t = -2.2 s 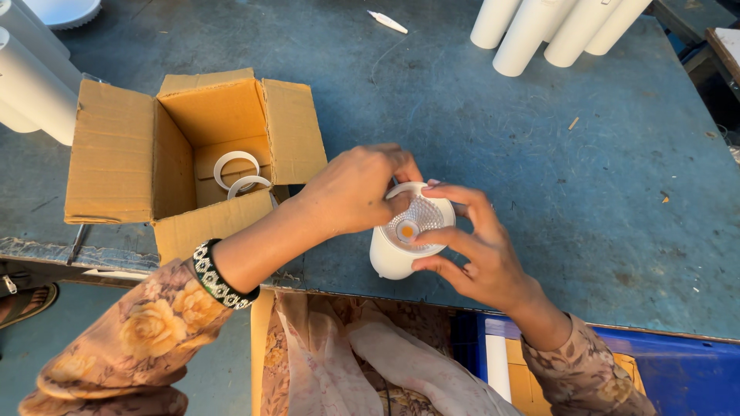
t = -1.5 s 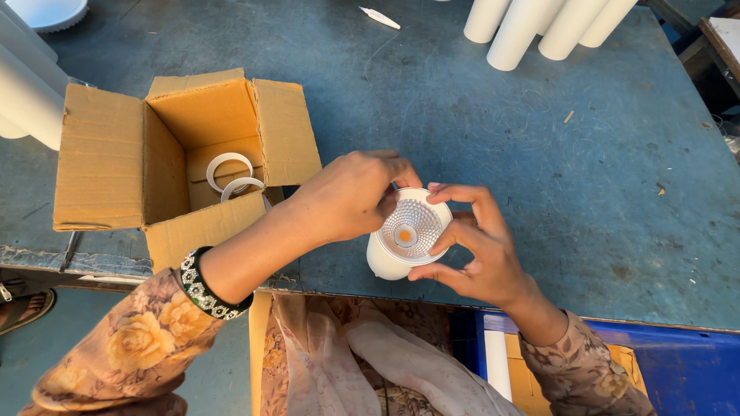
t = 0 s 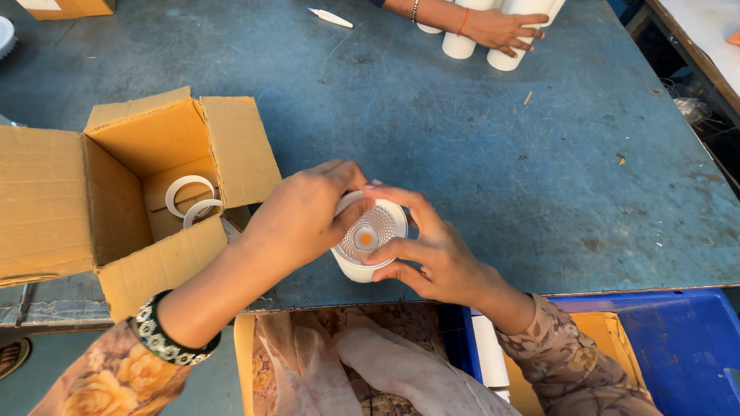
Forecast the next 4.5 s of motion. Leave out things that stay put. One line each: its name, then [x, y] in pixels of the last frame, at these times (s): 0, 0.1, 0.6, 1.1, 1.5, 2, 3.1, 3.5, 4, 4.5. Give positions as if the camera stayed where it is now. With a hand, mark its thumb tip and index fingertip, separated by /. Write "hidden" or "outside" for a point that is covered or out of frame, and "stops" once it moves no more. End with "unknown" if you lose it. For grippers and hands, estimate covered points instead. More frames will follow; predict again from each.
white plastic retaining ring: [369, 229] [367, 231] [369, 227] [368, 235] [367, 233] [369, 230] [370, 223] [369, 226] [353, 234] [372, 217]
left hand: [361, 204]/[356, 189] [360, 199]/[356, 189] [354, 201]/[355, 188] [354, 208]/[355, 196] [356, 201]/[354, 192] [357, 205]/[361, 190] [346, 214]/[364, 186] [350, 210]/[363, 182] [332, 213]/[351, 190] [352, 197]/[359, 171]
right hand: [375, 280]/[380, 261] [374, 281]/[386, 261] [375, 271]/[383, 255] [379, 278]/[388, 264] [378, 277]/[383, 264] [377, 274]/[387, 253] [383, 264]/[391, 240] [381, 269]/[393, 244] [370, 283]/[382, 251] [381, 262]/[395, 240]

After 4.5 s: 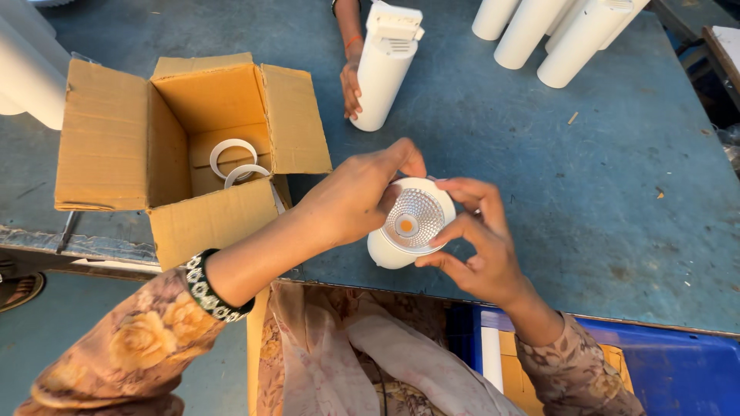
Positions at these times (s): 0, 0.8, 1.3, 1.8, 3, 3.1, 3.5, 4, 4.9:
white cylindrical track light: [406, 229] [409, 224] [405, 223] [406, 222] [404, 229] [402, 229] [397, 228] [402, 226] [386, 223]
white plastic retaining ring: [417, 215] [421, 210] [416, 205] [416, 204] [411, 217] [410, 215] [404, 215] [414, 210] [383, 196]
left hand: [400, 192]/[413, 168] [412, 182]/[422, 161] [405, 178]/[417, 154] [413, 176]/[414, 150] [385, 194]/[412, 176] [385, 197]/[413, 172] [377, 199]/[404, 168] [390, 198]/[419, 167] [403, 185]/[367, 163]
right hand: [418, 260]/[436, 241] [422, 257]/[431, 241] [416, 252]/[418, 238] [420, 249]/[422, 235] [405, 261]/[424, 238] [406, 262]/[418, 236] [402, 257]/[422, 234] [406, 258]/[440, 188] [351, 240]/[396, 172]

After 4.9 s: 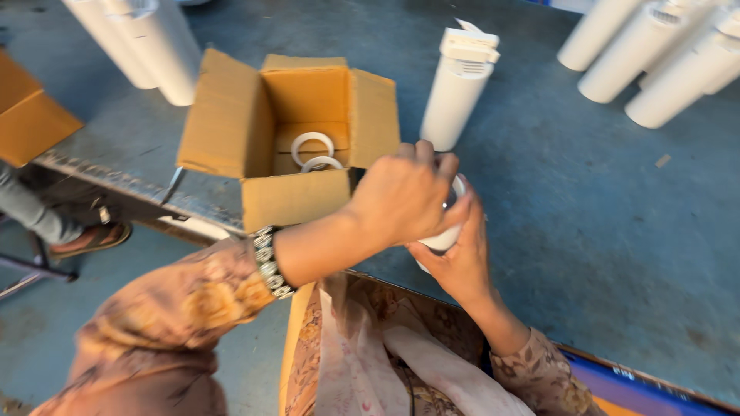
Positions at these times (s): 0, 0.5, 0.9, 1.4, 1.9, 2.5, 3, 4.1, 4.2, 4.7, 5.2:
white cylindrical track light: [442, 229] [438, 225] [425, 220] [425, 231] [424, 224] [413, 226] [417, 225] [418, 232] [418, 234] [413, 227] [447, 231]
white plastic retaining ring: [444, 202] [440, 202] [422, 205] [421, 217] [424, 206] [408, 216] [413, 215] [417, 222] [417, 223] [383, 203] [348, 209]
left hand: [466, 194]/[433, 169] [414, 238]/[476, 207] [411, 197]/[396, 176] [393, 251]/[445, 218] [401, 247]/[466, 192] [430, 214]/[418, 155] [426, 223]/[407, 172] [388, 257]/[443, 222] [387, 259]/[440, 218] [398, 203]/[383, 167] [305, 197]/[362, 169]
right hand: [405, 240]/[460, 181] [411, 243]/[468, 181] [399, 249]/[454, 181] [399, 257]/[444, 184] [402, 254]/[446, 182] [391, 260]/[438, 185] [390, 262]/[434, 183] [394, 268]/[433, 189] [393, 268]/[435, 187] [390, 268]/[433, 187] [425, 267]/[478, 196]

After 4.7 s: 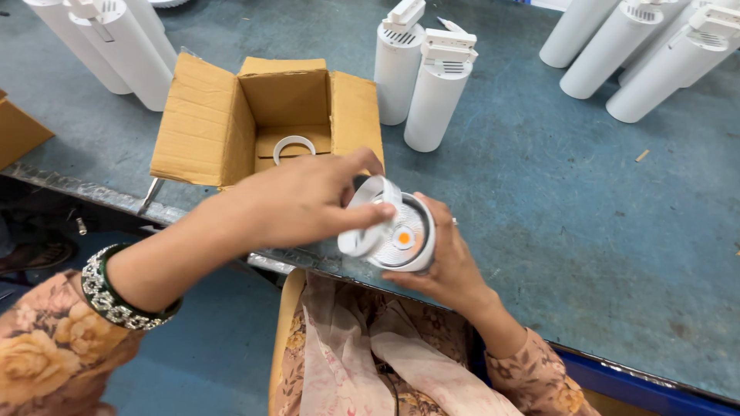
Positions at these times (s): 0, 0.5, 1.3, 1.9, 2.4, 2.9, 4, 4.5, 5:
white cylindrical track light: [404, 238] [434, 240] [436, 250] [439, 255] [437, 256] [430, 255] [421, 266] [442, 257] outside
white plastic retaining ring: [369, 216] [339, 224] [293, 186] stops
left hand: [383, 216]/[369, 180] [293, 214]/[350, 183] [326, 177]/[320, 149] [423, 281]/[427, 245] [415, 279]/[438, 236] [412, 268]/[432, 241] [427, 251]/[418, 234] [419, 199]/[436, 207] [511, 288]/[508, 284]
right hand: [383, 279]/[421, 197] [418, 277]/[466, 204] [415, 294]/[468, 220] [410, 292]/[461, 226] [407, 296]/[455, 224] [406, 297]/[452, 242] [411, 309]/[429, 275] [409, 294]/[433, 242] outside

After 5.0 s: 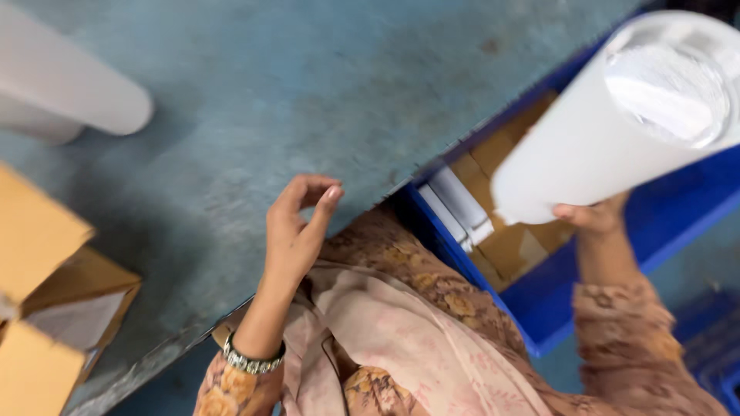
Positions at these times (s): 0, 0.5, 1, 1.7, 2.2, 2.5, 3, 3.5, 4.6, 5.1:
white cylindrical track light: [607, 133] [511, 210] [502, 184] [474, 204] stops
white cylindrical track light: [69, 75] [69, 75] [69, 75] [69, 75] [69, 75] [69, 75] [69, 75] [69, 75] [282, 158] [229, 198]
left hand: [335, 190]/[331, 185] [454, 155]/[428, 118] [449, 152]/[423, 114] [445, 150]/[420, 116] [343, 184]/[329, 170] [347, 188]/[334, 175] [352, 192]/[338, 180] [339, 183]/[328, 172] [266, 239]/[164, 223] [270, 254]/[129, 246]
right hand: [555, 206]/[581, 128] [499, 227]/[531, 209] [472, 162]/[473, 153] [432, 216]/[432, 208] [419, 215]/[427, 197] [416, 217]/[425, 199] [418, 221]/[428, 202] [333, 202]/[325, 186] [334, 96]/[327, 104] [263, 278]/[227, 232]

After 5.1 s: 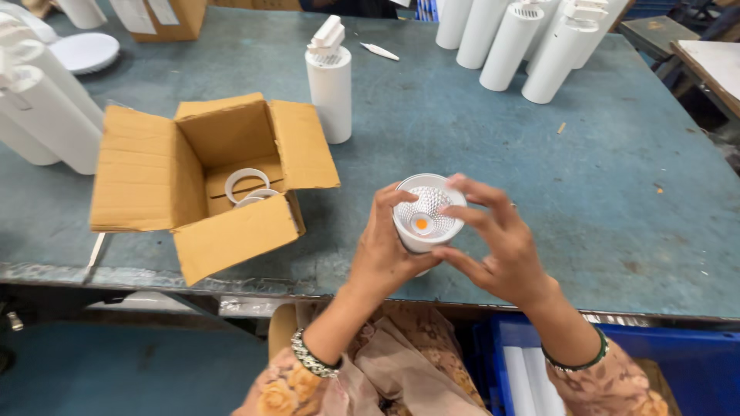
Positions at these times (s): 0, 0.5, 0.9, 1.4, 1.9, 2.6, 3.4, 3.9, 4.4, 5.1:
white cylindrical track light: [425, 216] [419, 227] [416, 228] [419, 230] [418, 234] [426, 242] [431, 247] [433, 241] [431, 250] [439, 233]
left hand: [451, 247]/[411, 191] [414, 237]/[414, 228] [417, 239]/[413, 226] [432, 181]/[430, 175] [411, 199]/[438, 185] [435, 206]/[446, 196] [448, 202]/[449, 196] [438, 191]/[438, 186] [331, 363]/[344, 357] [315, 371]/[308, 367]
right hand: [444, 254]/[457, 214] [434, 240]/[436, 223] [430, 248]/[443, 229] [423, 245]/[418, 226] [418, 252]/[432, 227] [432, 261]/[424, 235] [441, 266]/[439, 239] [434, 264]/[445, 240] [428, 275]/[443, 260] [440, 258]/[455, 245]

